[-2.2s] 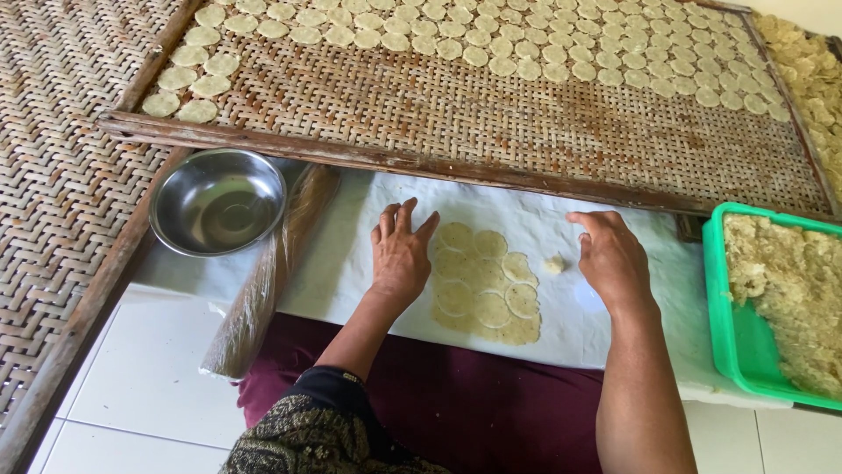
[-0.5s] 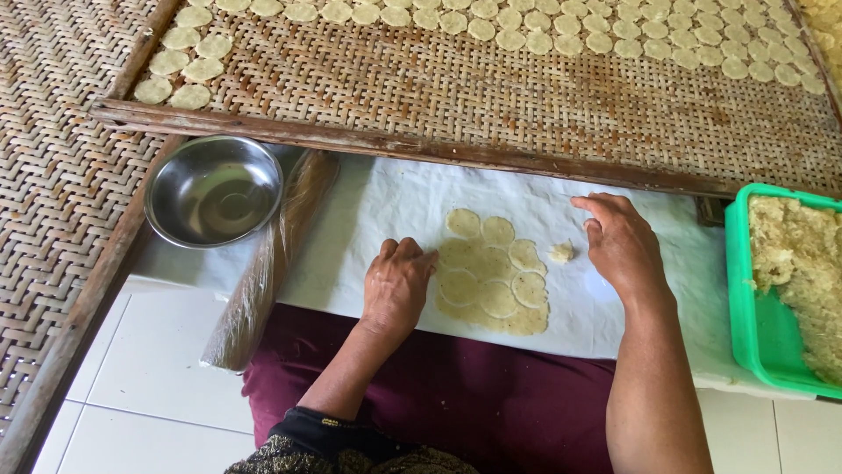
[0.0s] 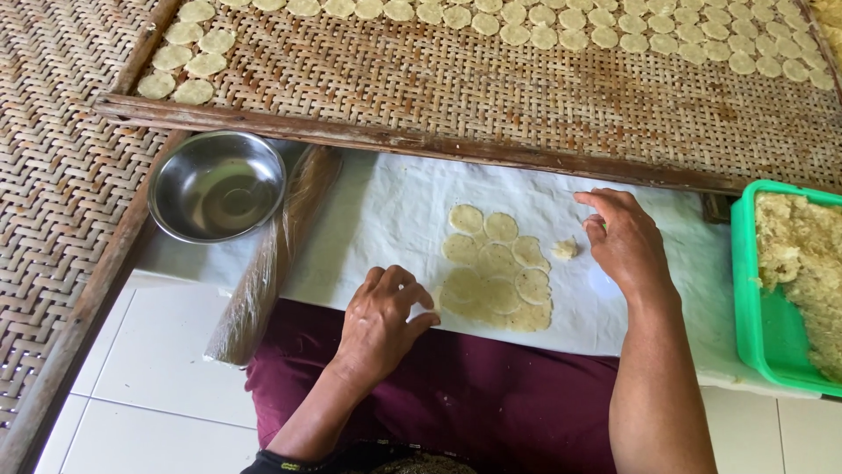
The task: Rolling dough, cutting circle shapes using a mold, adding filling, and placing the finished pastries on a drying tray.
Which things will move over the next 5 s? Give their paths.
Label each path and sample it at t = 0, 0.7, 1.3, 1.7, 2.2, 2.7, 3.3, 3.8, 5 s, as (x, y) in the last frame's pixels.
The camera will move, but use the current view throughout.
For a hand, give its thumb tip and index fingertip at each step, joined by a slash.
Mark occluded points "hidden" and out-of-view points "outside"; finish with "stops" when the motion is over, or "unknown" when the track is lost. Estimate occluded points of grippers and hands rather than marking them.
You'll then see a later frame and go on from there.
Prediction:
ragged strip of dough trimmings: (495, 320) (473, 317) (455, 315) (464, 317) (471, 319) (480, 324) (492, 330) (533, 347) (589, 317)
left hand: (433, 316)/(424, 302) (425, 295)/(421, 288) (405, 280)/(410, 263) (395, 270)/(402, 256) (396, 271)/(404, 257) stops
right hand: (589, 225)/(579, 198) (452, 289)/(439, 273) (462, 332)/(462, 320) (479, 317)/(465, 304) (474, 329)/(475, 318) (457, 328)/(458, 313) (503, 356)/(497, 336) (562, 365)/(552, 358) (619, 332)/(635, 314)

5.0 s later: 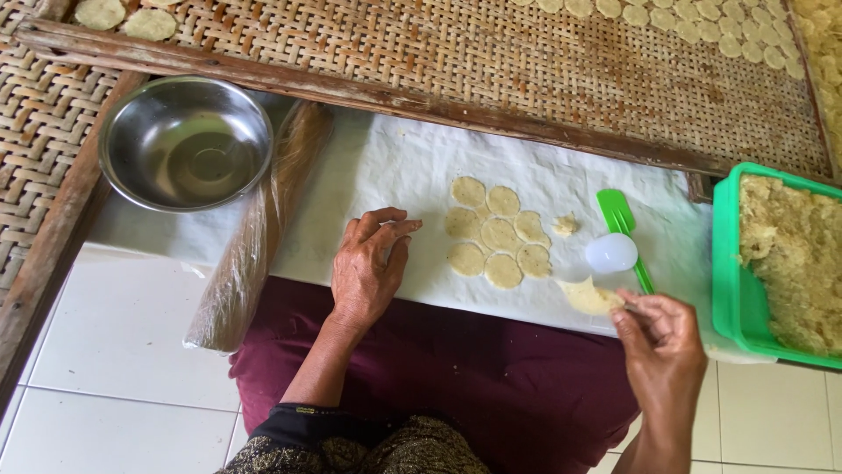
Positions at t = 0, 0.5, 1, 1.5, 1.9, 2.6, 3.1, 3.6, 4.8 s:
ragged strip of dough trimmings: (589, 298) (581, 226) (571, 224) (580, 220) (586, 214) hidden hidden (582, 209) (582, 209)
left hand: (405, 241)/(417, 227) (404, 243)/(414, 227) (403, 239)/(415, 225) (406, 240)/(417, 226) (405, 242)/(419, 226) (361, 240)/(385, 208) (366, 243)/(388, 212) stops
right hand: (620, 314)/(638, 297) (610, 215)/(619, 205) (571, 235)/(573, 217) (588, 229)/(594, 216) (615, 227)/(592, 205) (531, 241)/(491, 219) (526, 238)/(491, 211) (560, 247)/(556, 235) (585, 256)/(584, 247)

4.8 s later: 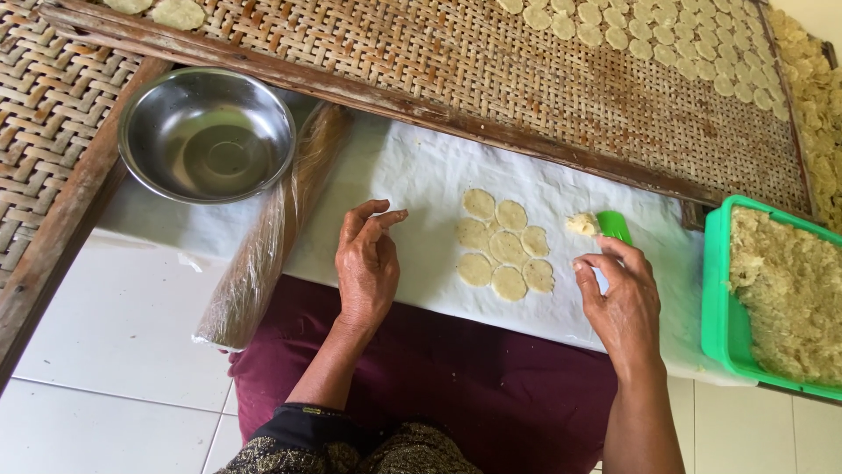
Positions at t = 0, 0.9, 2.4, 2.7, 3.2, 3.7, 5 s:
right hand: (582, 269)/(581, 261) (559, 276)/(551, 270) (543, 213)/(529, 203) (544, 206)/(541, 179) (576, 166)/(584, 144) (591, 152)/(593, 140) (516, 227)/(516, 211)

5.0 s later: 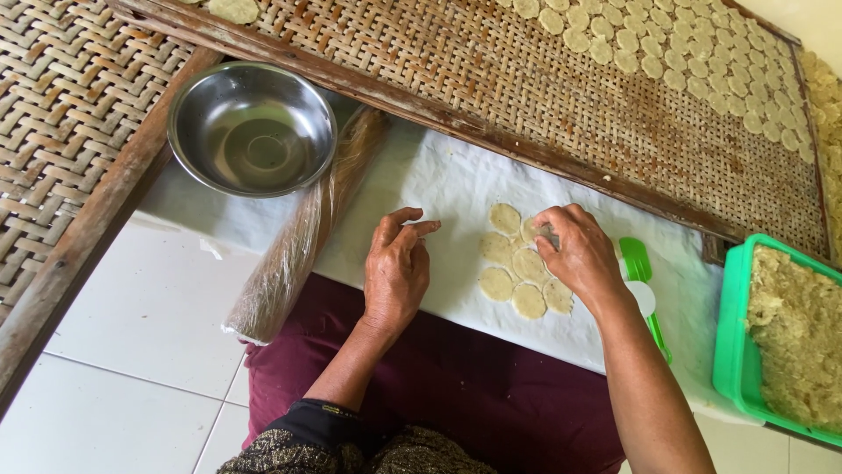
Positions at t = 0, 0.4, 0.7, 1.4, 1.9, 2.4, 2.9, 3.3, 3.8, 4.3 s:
round dough disc: (534, 230) (534, 230) (534, 230) (534, 230) (534, 230) (533, 233) (532, 236) (542, 236) (558, 225) (512, 250)
left hand: (414, 246)/(434, 227) (415, 246)/(435, 228) (416, 246)/(436, 228) (417, 246)/(435, 228) (417, 247)/(435, 228) (417, 248)/(435, 229) (416, 248)/(435, 229) (416, 247)/(433, 229) (439, 239)/(440, 207) (450, 226)/(474, 207)
right hand: (538, 243)/(539, 227) (543, 233)/(534, 226) (528, 233)/(534, 227) (551, 221)/(535, 212) (559, 231)/(543, 221) (538, 237)/(541, 205) (538, 237)/(536, 227) (553, 236)/(549, 222) (578, 237)/(568, 214) (520, 314)/(490, 285)

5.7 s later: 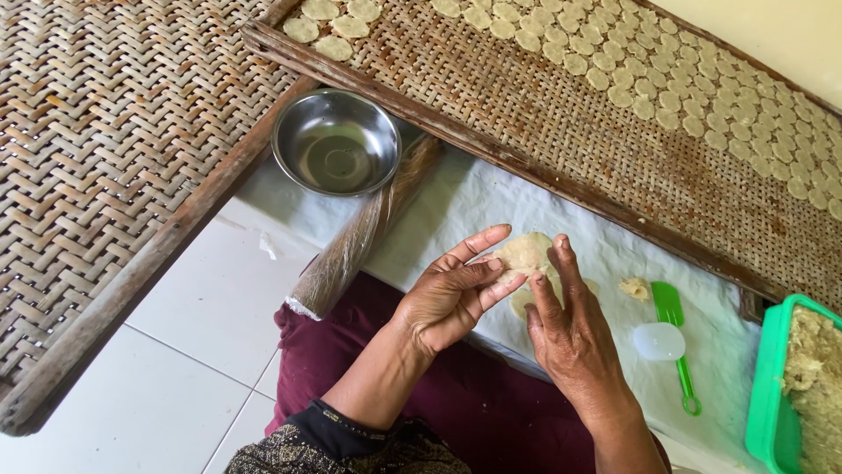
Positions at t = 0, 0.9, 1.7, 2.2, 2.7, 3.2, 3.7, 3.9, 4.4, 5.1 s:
round dough disc: (525, 254) (510, 273) (513, 249) (633, 278) (625, 271) stops
left hand: (492, 264)/(505, 230) (491, 273)/(495, 233) (505, 255)/(508, 258) (464, 245)/(468, 235) (489, 283)/(494, 282) (473, 291)/(476, 266) (437, 242)/(449, 230) (417, 181)/(438, 156) (493, 221)/(474, 173) (551, 292)/(535, 241)
right hand: (531, 307)/(537, 271) (542, 296)/(533, 255) (518, 271)/(531, 243) (652, 301)/(645, 265) (531, 215)/(509, 189) (294, 226)/(319, 191) (350, 178)/(365, 160) (456, 250)/(449, 222) (536, 319)/(522, 243) (571, 278)/(545, 240)

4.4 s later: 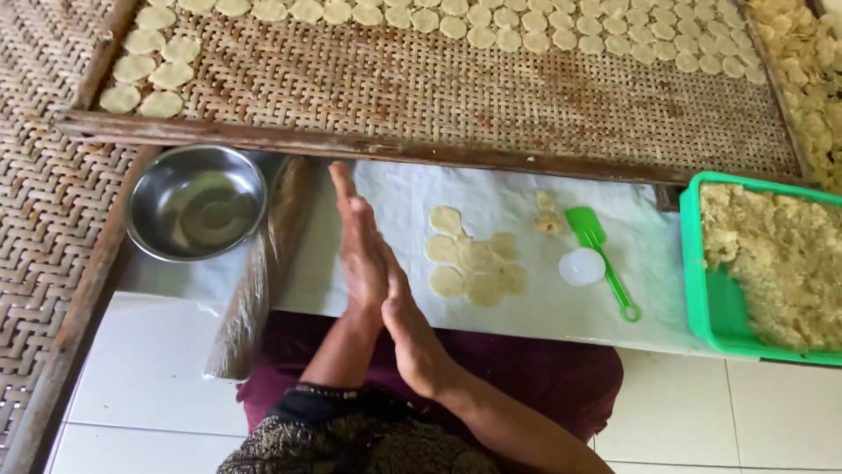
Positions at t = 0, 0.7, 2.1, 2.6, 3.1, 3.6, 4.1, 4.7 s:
round dough disc: (446, 221) (446, 221) (456, 221) (461, 222) (465, 219) (475, 217) (445, 215) (426, 228)
left hand: (351, 212)/(333, 167) (434, 263)/(419, 213) (335, 242)/(333, 211) (349, 247)/(347, 215) (364, 251)/(355, 218) (385, 242)/(391, 214) (381, 207)/(410, 194) (379, 215)/(407, 194)
right hand: (397, 303)/(379, 227) (450, 243)/(432, 208) (464, 216)/(453, 207) (454, 222)/(455, 212) (461, 218)/(463, 211) (480, 210)/(480, 202) (468, 210)/(458, 195) (461, 235)/(423, 190)

